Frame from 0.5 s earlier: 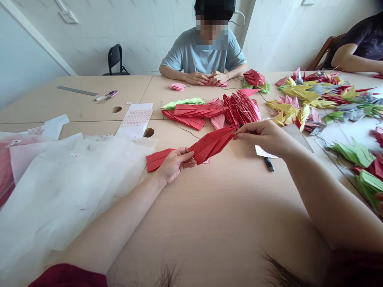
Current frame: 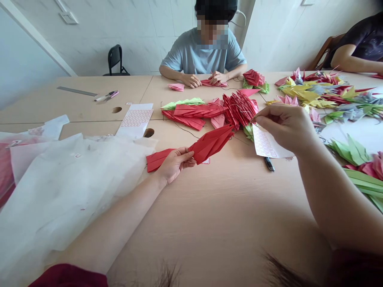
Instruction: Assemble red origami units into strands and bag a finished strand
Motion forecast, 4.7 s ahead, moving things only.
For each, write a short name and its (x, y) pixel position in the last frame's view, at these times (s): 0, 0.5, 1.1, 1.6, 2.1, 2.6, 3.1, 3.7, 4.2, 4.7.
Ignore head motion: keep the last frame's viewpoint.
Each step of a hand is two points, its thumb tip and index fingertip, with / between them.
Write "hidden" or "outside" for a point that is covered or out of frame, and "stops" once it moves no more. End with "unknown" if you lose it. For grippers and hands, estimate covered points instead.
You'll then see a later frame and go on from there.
red origami strand: (199, 150) (197, 148) (200, 152) (202, 155) (202, 153) (207, 150) (207, 148) (204, 155) (202, 156) (202, 158)
left hand: (195, 153)/(195, 155) (194, 151)/(193, 153) (196, 154)/(194, 158) (200, 156)/(199, 157) (203, 159)/(203, 156) (201, 156)/(201, 153) (198, 156)/(198, 150) (201, 160)/(204, 155) (203, 167)/(211, 161) (202, 173)/(212, 166)
right hand: (257, 121)/(255, 124) (258, 130)/(260, 133) (264, 118)/(262, 122) (246, 129)/(244, 114) (226, 147)/(222, 145) (235, 137)/(245, 146) (234, 144)/(239, 150) (225, 149)/(222, 151) (212, 163)/(209, 164) (212, 168)/(210, 169)

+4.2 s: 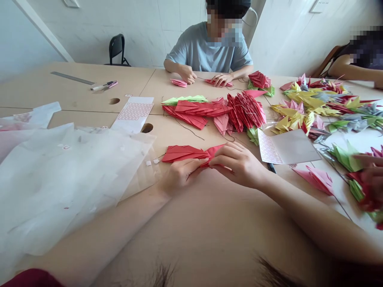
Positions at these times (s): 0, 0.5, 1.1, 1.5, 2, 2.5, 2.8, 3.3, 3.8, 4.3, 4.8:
left hand: (204, 169)/(213, 162) (202, 175)/(214, 168) (199, 168)/(207, 165) (198, 168)/(206, 166) (202, 171)/(203, 173) (204, 168)/(203, 171) (202, 164)/(202, 165) (204, 168)/(208, 166) (203, 169)/(207, 166) (205, 172)/(208, 172) (201, 167)/(206, 167)
right hand: (215, 165)/(211, 166) (214, 171)/(211, 172) (226, 158)/(224, 156) (219, 164)/(217, 164) (222, 166)/(219, 166) (238, 149)/(236, 150) (237, 146)/(234, 146) (215, 164)/(213, 157) (212, 167)/(208, 167) (215, 167)/(212, 169) (219, 162)/(216, 163)

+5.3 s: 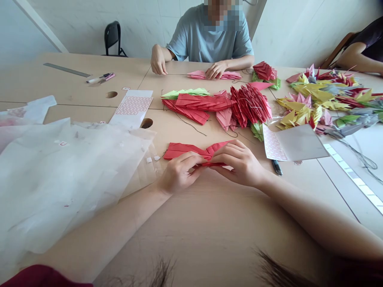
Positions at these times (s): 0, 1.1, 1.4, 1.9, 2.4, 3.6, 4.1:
left hand: (203, 166)/(208, 163) (200, 159)/(207, 154) (201, 158)/(205, 154) (206, 166)/(216, 161) (207, 169)/(211, 167) stops
right hand: (213, 167)/(211, 164) (234, 134)/(227, 139) (234, 151)/(232, 150) (222, 163)/(219, 164) (217, 170)/(211, 171) (217, 168)/(212, 168) (223, 163)/(219, 165)

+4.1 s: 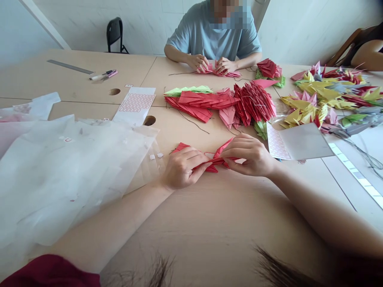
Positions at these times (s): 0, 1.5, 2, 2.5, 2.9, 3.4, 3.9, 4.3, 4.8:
red origami strand: (211, 159) (211, 158) (207, 149) (205, 146) (205, 146) (209, 146) (206, 155) (207, 157) (208, 159)
left hand: (210, 165)/(213, 163) (206, 158)/(209, 158) (195, 149)/(201, 148) (190, 147)/(199, 143) (191, 148)/(199, 144) (202, 152)/(202, 150) (205, 158)/(209, 154) (203, 157)/(208, 155) (204, 160)/(210, 158)
right hand: (226, 160)/(223, 162) (227, 167)/(224, 153) (217, 169)/(213, 135) (232, 150)/(230, 121) (237, 146)/(234, 118) (222, 158)/(218, 150) (228, 160)/(222, 160) (225, 163)/(223, 164) (216, 169)/(217, 160)

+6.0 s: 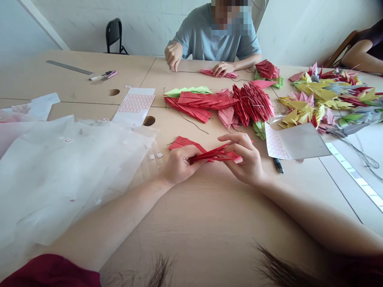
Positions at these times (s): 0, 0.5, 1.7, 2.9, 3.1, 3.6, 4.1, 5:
red origami strand: (211, 155) (211, 157) (212, 160) (210, 154) (210, 152) (216, 139) (225, 131) (219, 135)
left hand: (209, 161)/(208, 160) (211, 162)/(210, 160) (209, 164)/(210, 167) (210, 157)/(203, 163) (207, 157)/(206, 159) (201, 155)/(204, 144) (195, 148)/(192, 146) (205, 153)/(193, 145)
right hand: (222, 155)/(223, 157) (219, 166)/(223, 135) (212, 166)/(211, 162) (231, 139)/(225, 145) (222, 150)/(214, 152) (222, 147)/(220, 151) (234, 141)/(231, 143) (234, 139)/(230, 144)

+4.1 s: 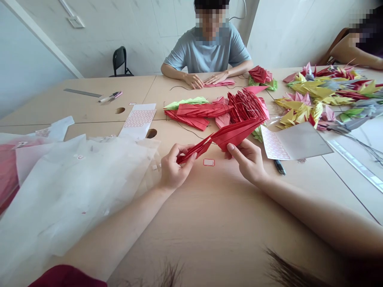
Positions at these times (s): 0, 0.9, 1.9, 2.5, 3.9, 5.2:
red origami strand: (220, 138) (215, 142) (215, 149) (214, 149) (210, 154) (205, 157)
left hand: (194, 157)/(192, 154) (204, 160)/(193, 153) (205, 162)/(197, 156) (205, 162)/(196, 154) (203, 161)/(190, 152) (209, 167)/(198, 148)
right hand: (229, 147)/(227, 150) (229, 146)/(227, 150) (230, 142)/(227, 153) (225, 144)/(224, 154) (222, 160)/(221, 164) (216, 158)/(216, 163)

